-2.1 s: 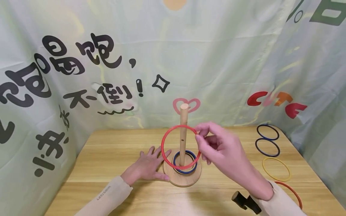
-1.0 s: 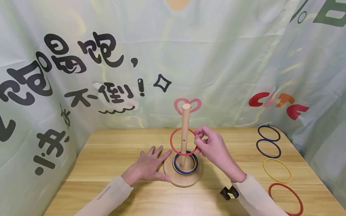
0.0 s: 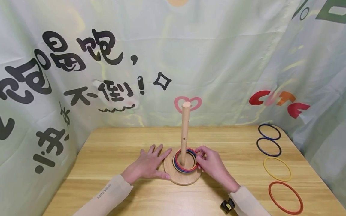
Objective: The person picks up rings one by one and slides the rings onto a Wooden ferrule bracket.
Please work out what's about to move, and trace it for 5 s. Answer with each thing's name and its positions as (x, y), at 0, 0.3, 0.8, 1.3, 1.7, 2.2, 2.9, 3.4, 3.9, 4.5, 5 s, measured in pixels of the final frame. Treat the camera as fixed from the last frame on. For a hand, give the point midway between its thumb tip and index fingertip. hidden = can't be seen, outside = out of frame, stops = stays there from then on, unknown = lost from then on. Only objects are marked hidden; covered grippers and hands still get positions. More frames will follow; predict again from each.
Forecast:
blue plastic ring: (269, 147) (269, 147) (269, 147) (269, 147) (269, 147) (259, 146) (229, 155) (216, 165) (209, 134) (191, 117) (188, 141)
right hand: (199, 156) (201, 155) (225, 147) (256, 144) (266, 153) (257, 153) (237, 159) (225, 155) (222, 126) (206, 113) (201, 136)

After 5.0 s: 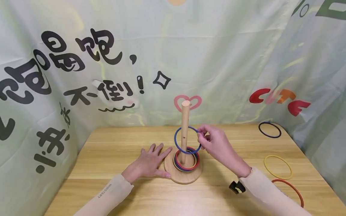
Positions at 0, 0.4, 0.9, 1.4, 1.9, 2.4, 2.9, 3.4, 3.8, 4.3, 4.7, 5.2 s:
blue plastic ring: (188, 140) (188, 153) (187, 156) stops
yellow plastic ring: (278, 167) (278, 167) (278, 167) (278, 167) (278, 167) (278, 167) (264, 160) (247, 156) (231, 161) (207, 172) (194, 156) (187, 115)
right hand: (200, 135) (200, 148) (199, 151) (220, 151) (267, 156) (271, 168) (262, 166) (251, 162) (239, 165) (221, 165) (209, 147) (205, 110)

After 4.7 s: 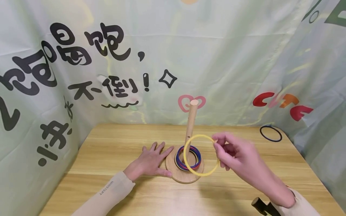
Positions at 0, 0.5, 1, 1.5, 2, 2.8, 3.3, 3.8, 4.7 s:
yellow plastic ring: (202, 155) (196, 114) (194, 124) (190, 147) (190, 156) stops
blue plastic ring: (271, 134) (271, 134) (271, 134) (271, 134) (271, 134) (271, 134) (271, 134) (270, 138) (239, 162)
right hand: (215, 147) (214, 110) (209, 119) (203, 143) (203, 152) (237, 144) (272, 140) (270, 144) (241, 160)

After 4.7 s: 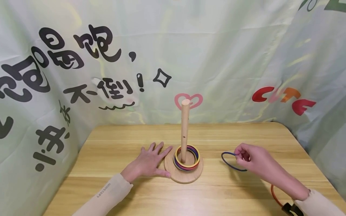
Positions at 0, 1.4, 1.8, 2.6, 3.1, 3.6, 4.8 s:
blue plastic ring: (236, 161) (189, 109) (186, 130) (187, 152) (187, 155) stops
right hand: (239, 159) (206, 106) (201, 125) (197, 147) (200, 149) (226, 152) unknown

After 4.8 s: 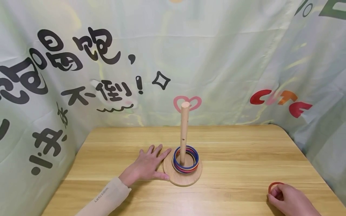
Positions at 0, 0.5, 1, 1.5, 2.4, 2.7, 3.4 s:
red plastic ring: hidden (261, 175) (230, 167) (206, 154) (184, 119) (184, 137) (185, 156)

